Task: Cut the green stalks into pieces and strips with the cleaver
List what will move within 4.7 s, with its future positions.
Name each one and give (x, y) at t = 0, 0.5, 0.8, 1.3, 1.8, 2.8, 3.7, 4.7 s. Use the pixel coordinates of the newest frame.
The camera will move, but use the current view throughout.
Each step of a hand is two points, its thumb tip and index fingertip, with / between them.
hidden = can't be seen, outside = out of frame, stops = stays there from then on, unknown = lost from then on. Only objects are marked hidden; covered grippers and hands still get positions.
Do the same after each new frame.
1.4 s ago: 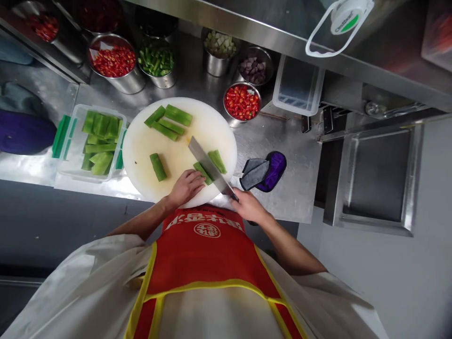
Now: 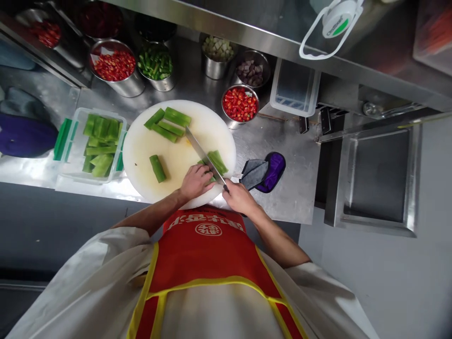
steel cleaver with black handle: (208, 162) (215, 169) (213, 176) (215, 175) (213, 177) (218, 168) (214, 184) (211, 171)
short thick green stalk piece: (157, 169) (157, 169) (157, 172) (200, 169) (202, 169) (208, 168) (203, 172) (205, 168)
left hand: (213, 183)/(212, 174) (167, 145)/(162, 138) (166, 180)/(166, 164) (205, 180)/(200, 166) (201, 181)/(202, 173) (207, 173)/(208, 167) (203, 177)/(204, 171) (203, 176)/(206, 171)
right hand: (224, 190)/(221, 187) (230, 199)/(226, 194) (229, 206)/(226, 203) (230, 204)/(225, 197) (229, 209)/(224, 201) (232, 198)/(228, 196) (230, 217)/(225, 208) (229, 201)/(223, 195)

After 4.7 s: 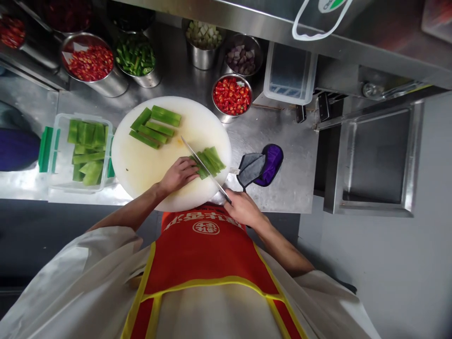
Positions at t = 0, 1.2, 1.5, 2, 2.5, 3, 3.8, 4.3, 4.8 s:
steel cleaver with black handle: (206, 170) (203, 165) (211, 165) (207, 167) (205, 174) (206, 175) (205, 171) (203, 177) (259, 213)
long green stalk piece: (153, 134) (153, 134) (153, 134) (153, 134) (153, 134) (153, 134) (171, 147) stops
left hand: (199, 177)/(201, 170) (200, 176)/(201, 170) (199, 170)/(201, 167) (198, 176)/(200, 172) (199, 176)/(201, 172) (198, 176)/(200, 172) (181, 155)/(178, 149) (207, 168)/(209, 164) (205, 142)/(204, 140)
right hand: (227, 200)/(220, 194) (221, 194)/(217, 189) (229, 195)/(225, 193) (224, 198)/(219, 193) (223, 203)/(219, 195) (223, 204)/(220, 200) (220, 206)/(210, 185) (220, 214)/(206, 197) (272, 243)/(260, 217)

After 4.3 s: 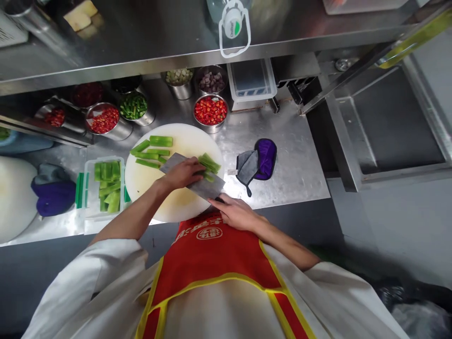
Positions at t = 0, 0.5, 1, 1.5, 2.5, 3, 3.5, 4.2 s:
steel cleaver with black handle: (200, 183) (259, 203) (240, 163) (224, 186) (14, 190) (51, 183) (133, 185) (204, 186)
bunch of green stalk strips: (208, 165) (207, 165) (206, 170) (203, 167) outside hidden hidden hidden
left hand: (201, 174)/(203, 170) (197, 153)/(197, 152) (214, 173)/(215, 168) (215, 169)/(204, 160) outside/(2, 161) outside (41, 143)/(41, 140) (149, 147)/(149, 142)
right hand: (223, 213)/(207, 200) (278, 230)/(262, 207) (264, 187)/(259, 180) (246, 202)/(241, 196) (34, 214)/(30, 193) (65, 209)/(63, 191) (118, 230)/(133, 209) (205, 216)/(208, 205)

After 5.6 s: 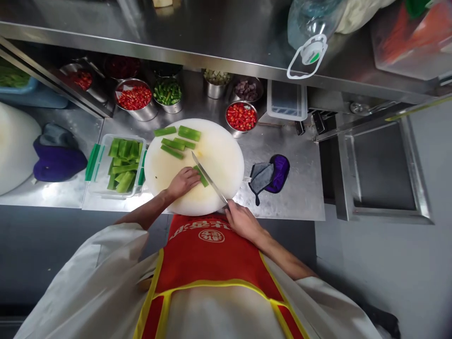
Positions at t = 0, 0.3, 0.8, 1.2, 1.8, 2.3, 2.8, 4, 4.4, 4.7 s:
right hand: (227, 210)/(226, 208) (229, 213)/(227, 210) (226, 216)/(224, 213) (225, 219)/(220, 212) (226, 220)/(222, 214) (220, 213)/(219, 211) (226, 221)/(224, 215) (226, 220)/(224, 213) stops

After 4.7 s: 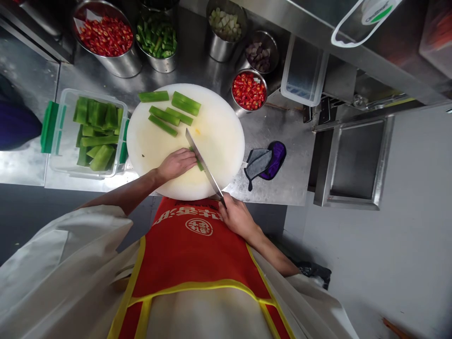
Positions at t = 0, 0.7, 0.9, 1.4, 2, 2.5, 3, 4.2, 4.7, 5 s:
steel cleaver with black handle: (206, 167) (204, 165) (206, 167) (205, 169) (205, 167) (202, 166) (215, 169) (184, 203) (209, 221) (225, 216)
left hand: (196, 164)/(199, 163) (195, 164)/(199, 163) (195, 163)/(198, 162) (195, 163)/(198, 162) (195, 163)/(199, 162) (192, 164)/(195, 161) (197, 165)/(199, 163) (193, 167)/(207, 158) (194, 166)/(203, 162) (194, 164)/(196, 162)
right hand: (220, 204)/(218, 194) (218, 200)/(216, 194) (220, 204)/(218, 196) (221, 205)/(218, 198) (218, 202)/(215, 195) (220, 211)/(213, 190) (223, 210)/(219, 189) (197, 240)/(192, 225) (225, 264)/(217, 246) (236, 258)/(231, 242)

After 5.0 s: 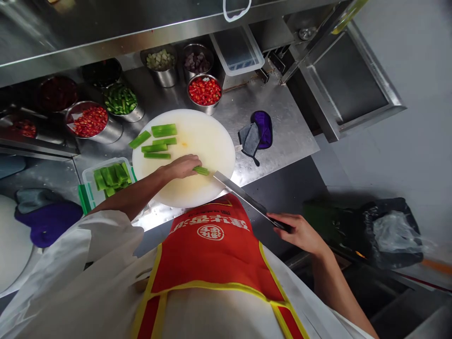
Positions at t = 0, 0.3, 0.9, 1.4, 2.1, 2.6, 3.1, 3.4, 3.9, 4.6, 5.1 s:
steel cleaver with black handle: (246, 198) (245, 190) (243, 180) (231, 171) (222, 165) (232, 157) (231, 153) (230, 150) (230, 151) (216, 166) (214, 174)
long green stalk piece: (201, 170) (200, 171) (204, 151) stops
narrow green stalk piece: (165, 141) (165, 141) (165, 141) (165, 141) (165, 141) (165, 141) (165, 141) (165, 141) (170, 143) (200, 176) (199, 175)
left hand: (197, 172)/(199, 170) (197, 172)/(196, 173) (202, 155)/(206, 151) (203, 155)/(204, 147) (204, 152)/(207, 148) (192, 175)/(193, 172) unknown
right hand: (275, 227)/(264, 217) (267, 220)/(259, 209) (259, 205)/(251, 196) (239, 197)/(235, 185) (220, 190)/(220, 178) (238, 181)/(233, 172) (243, 175)/(235, 169) (242, 174)/(234, 168) (240, 174)/(235, 164) (243, 185)/(232, 179) (243, 184)/(237, 183)

